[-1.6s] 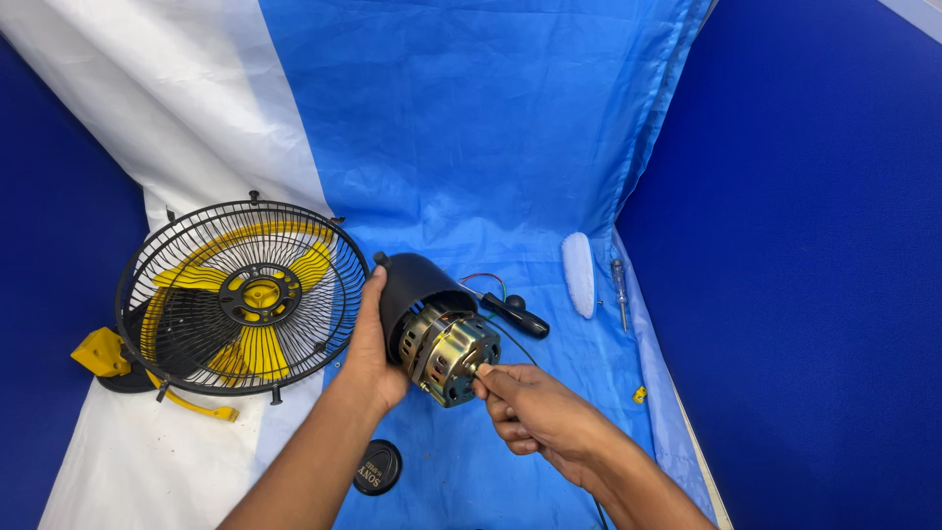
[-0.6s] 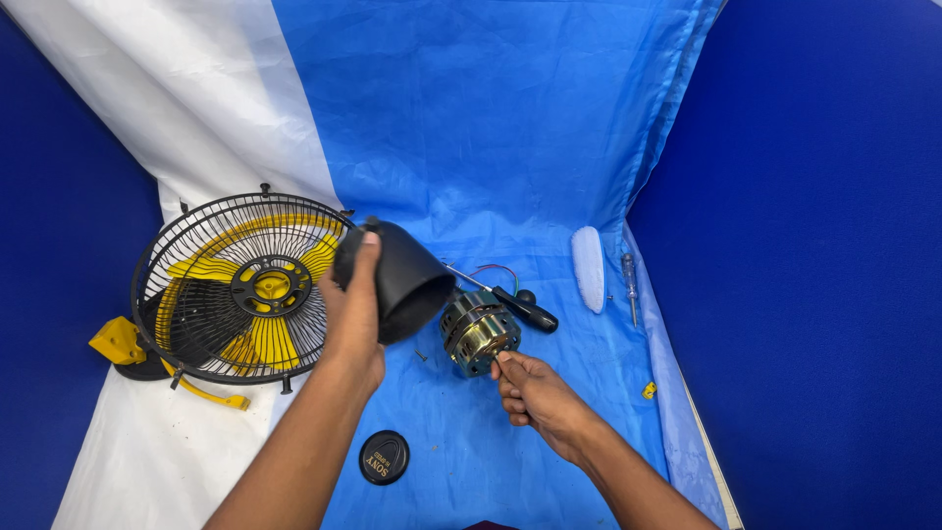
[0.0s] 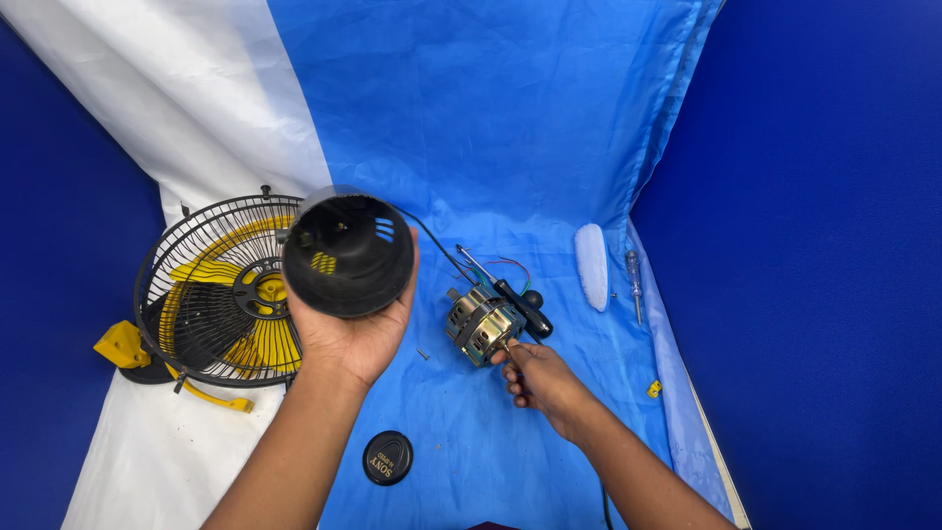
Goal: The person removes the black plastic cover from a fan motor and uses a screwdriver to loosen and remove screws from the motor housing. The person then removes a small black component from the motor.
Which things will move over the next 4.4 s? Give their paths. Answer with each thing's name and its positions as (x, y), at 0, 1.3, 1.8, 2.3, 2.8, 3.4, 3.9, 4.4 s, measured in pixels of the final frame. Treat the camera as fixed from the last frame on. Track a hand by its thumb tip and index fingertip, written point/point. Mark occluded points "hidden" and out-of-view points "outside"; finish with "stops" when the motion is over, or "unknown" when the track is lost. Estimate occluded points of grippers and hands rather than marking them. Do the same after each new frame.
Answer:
black plastic motor cover: (347, 256) (458, 340) (387, 251) (336, 294) stops
metal fan motor: (483, 325) hidden (484, 333) (486, 330) (495, 320) (487, 332) (464, 319) (479, 338)
left hand: (288, 236)/(356, 212) (443, 237)/(441, 222) (354, 216)/(318, 228) (390, 272)/(398, 272) (497, 351)/(459, 313) (470, 342)/(464, 364) (434, 318)/(439, 326) (459, 352)/(449, 356)
right hand: (512, 340)/(496, 367) (458, 316)/(472, 284) (524, 269)/(507, 271) (515, 312)/(525, 294) (492, 330)/(511, 311) (491, 306)/(496, 320) (540, 313)/(542, 301) (529, 313)/(515, 330)

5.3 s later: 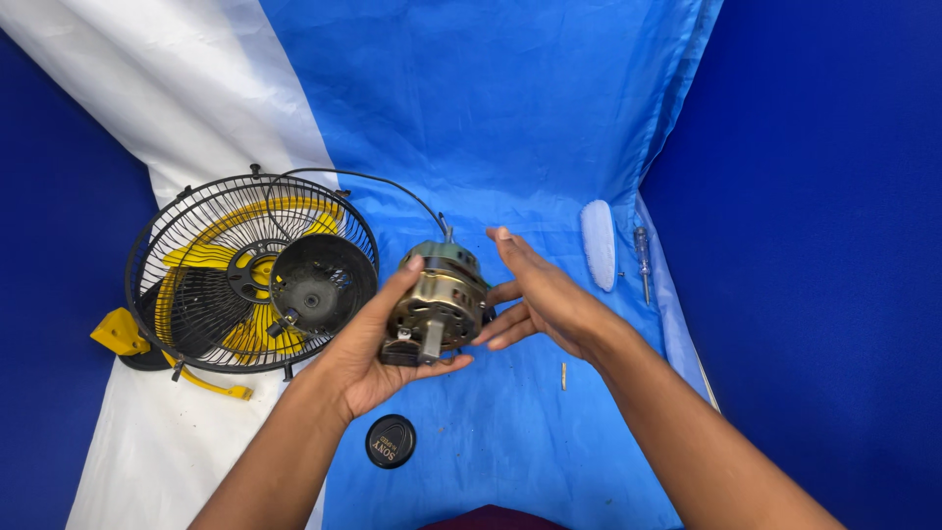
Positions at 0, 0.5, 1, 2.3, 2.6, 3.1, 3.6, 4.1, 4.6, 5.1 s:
metal fan motor: (439, 299) (420, 307) (412, 279) (463, 212) (452, 222) (416, 231) (417, 230) (417, 230) (423, 235) (435, 258)
black-handled screwdriver: (446, 231) (465, 273) (508, 274) (558, 278) (544, 272) (553, 358) (532, 359) (531, 353) (533, 347) (548, 356)
left hand: (409, 258)/(450, 279) (370, 270)/(450, 285) (362, 239)/(442, 251) (415, 190)/(477, 208) (404, 196)/(481, 211) (379, 207)/(427, 204) (380, 206)/(430, 204) (380, 206)/(431, 203) (388, 211)/(435, 207) (413, 233)/(450, 238)
right hand: (506, 238)/(497, 242) (475, 310)/(474, 280) (505, 273)/(498, 284) (499, 254)/(508, 225) (504, 261)/(512, 240) (547, 332)/(552, 310) (528, 321)/(532, 292) (524, 322)/(530, 296) (528, 324)/(535, 301) (567, 334)/(541, 323)

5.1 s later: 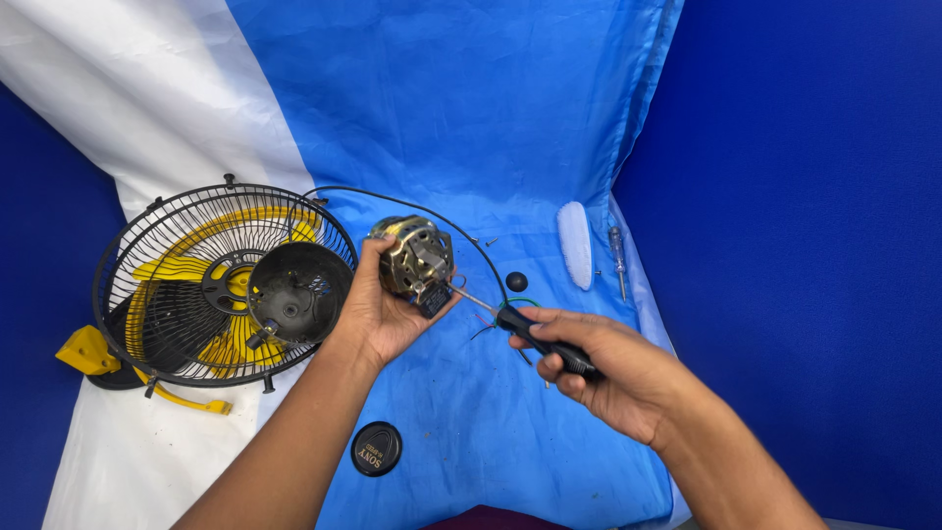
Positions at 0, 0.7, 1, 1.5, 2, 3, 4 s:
metal fan motor: (414, 259) (419, 305) (413, 304) (412, 304) (411, 305) (407, 277) (409, 236)
black-handled screwdriver: (515, 321) (514, 361) (503, 371) (505, 367) (507, 383) (499, 353) (486, 313)
left hand: (392, 235)/(429, 240) (399, 280)/(431, 285) (394, 283)/(429, 288) (394, 285)/(427, 290) (388, 287)/(426, 290) (376, 251)/(421, 260) (376, 204)/(424, 211)
right hand: (542, 328)/(518, 319) (534, 354)/(515, 366) (504, 397)/(501, 360) (520, 385)/(509, 374) (526, 388)/(499, 400) (506, 390)/(498, 350) (489, 338)/(485, 321)

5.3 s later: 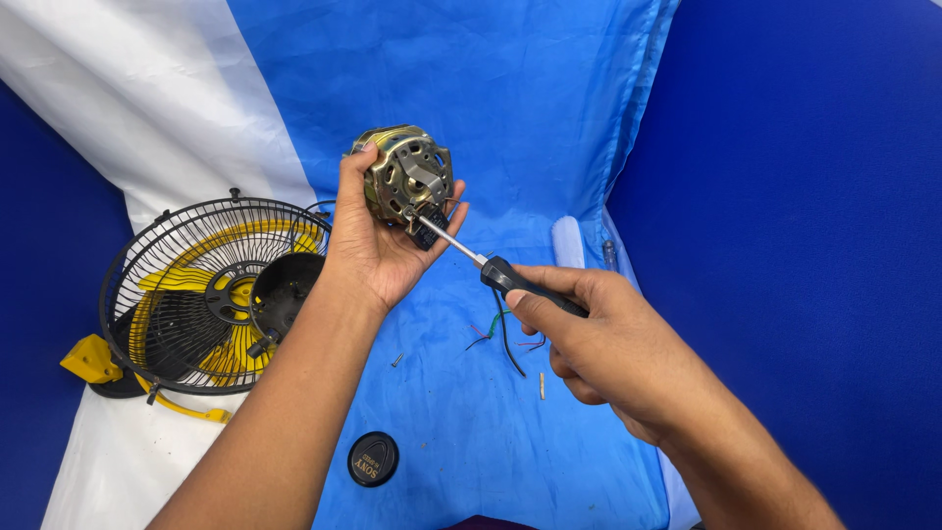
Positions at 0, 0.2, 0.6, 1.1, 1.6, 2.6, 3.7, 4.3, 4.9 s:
metal fan motor: (405, 178) (406, 176) (398, 175) (392, 185) (392, 179) (400, 219) (383, 192) (374, 189) (368, 190)
black-handled screwdriver: (500, 274) (499, 269) (494, 284) (476, 293) (475, 304) (486, 328) (486, 292) (485, 285) (475, 294)
left hand: (369, 144)/(424, 149) (374, 141)/(424, 151) (369, 144)/(419, 157) (352, 138)/(412, 165) (369, 136)/(415, 159) (386, 182)/(409, 198) (356, 149)/(405, 168) (337, 146)/(395, 164) (332, 146)/(390, 167)
right hand: (512, 300)/(499, 286) (510, 292)/(496, 277) (519, 287)/(515, 322) (481, 328)/(490, 284) (494, 306)/(463, 325) (517, 334)/(506, 366) (513, 317)/(497, 318) (496, 323)/(493, 281) (488, 329)/(498, 291)

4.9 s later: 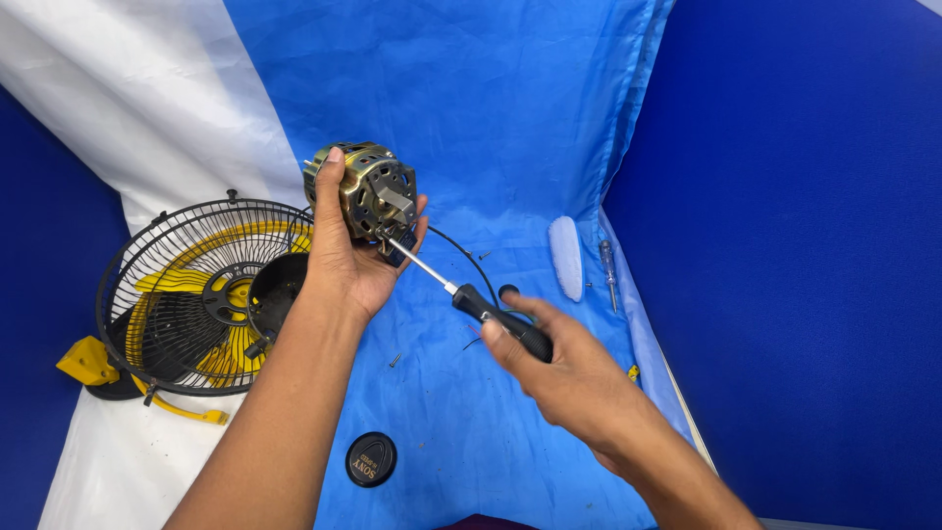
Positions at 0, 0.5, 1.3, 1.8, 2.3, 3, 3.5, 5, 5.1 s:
metal fan motor: (365, 194) (366, 194) (361, 187) (357, 185) (354, 188) (353, 166) stops
black-handled screwdriver: (471, 300) (471, 297) (467, 294) (464, 287) (459, 293) (467, 269) stops
left hand: (328, 150)/(387, 171) (328, 151)/(388, 170) (318, 145)/(380, 159) (313, 144)/(376, 159) (304, 149)/(370, 161) (302, 127)/(369, 139) (297, 123)/(368, 133) (296, 128)/(365, 142) (301, 130)/(368, 143)
right hand: (484, 336)/(495, 297) (507, 325)/(506, 332) (492, 318)/(496, 332) (497, 316)/(486, 309) (484, 323)/(467, 302) (477, 316)/(476, 257) (485, 312)/(483, 254) (488, 299)/(479, 259) (489, 303)/(464, 254)

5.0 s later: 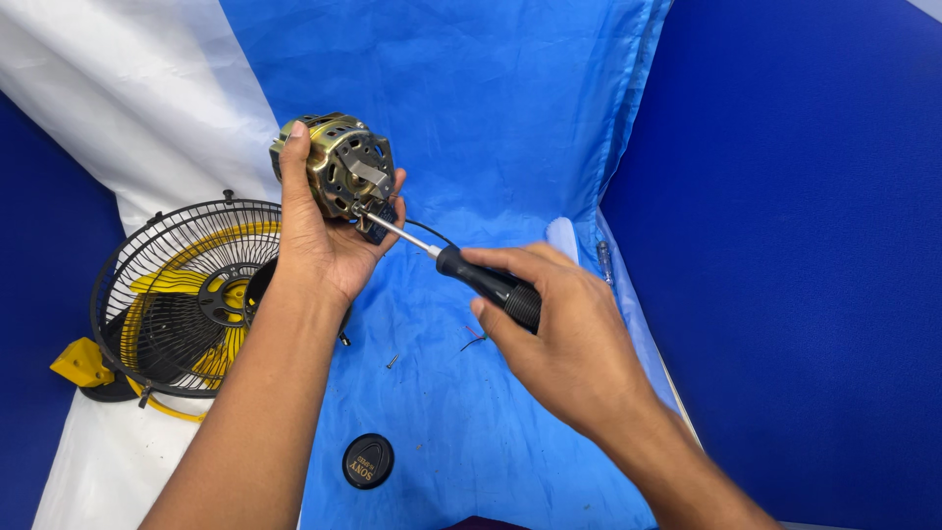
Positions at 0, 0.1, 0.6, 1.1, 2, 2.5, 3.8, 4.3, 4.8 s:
metal fan motor: (339, 169) (342, 168) (346, 179) (348, 180) (352, 191) (352, 193) (344, 194) stops
black-handled screwdriver: (455, 264) (457, 260) (458, 269) (462, 262) (456, 286) (453, 290) (450, 275) stops
left hand: (288, 126)/(359, 141) (293, 128)/(362, 143) (303, 134)/(366, 153) (306, 136)/(369, 153) (313, 148)/(370, 167) (313, 150)/(371, 169) (301, 151)/(359, 168) stops
right hand: (479, 295)/(471, 255) (479, 298)/(455, 250) (477, 306)/(470, 259) (488, 305)/(471, 259) (485, 296)/(480, 318) (480, 310)/(480, 322) (472, 313)/(475, 274) (463, 306)/(468, 287) (473, 299)/(468, 279)

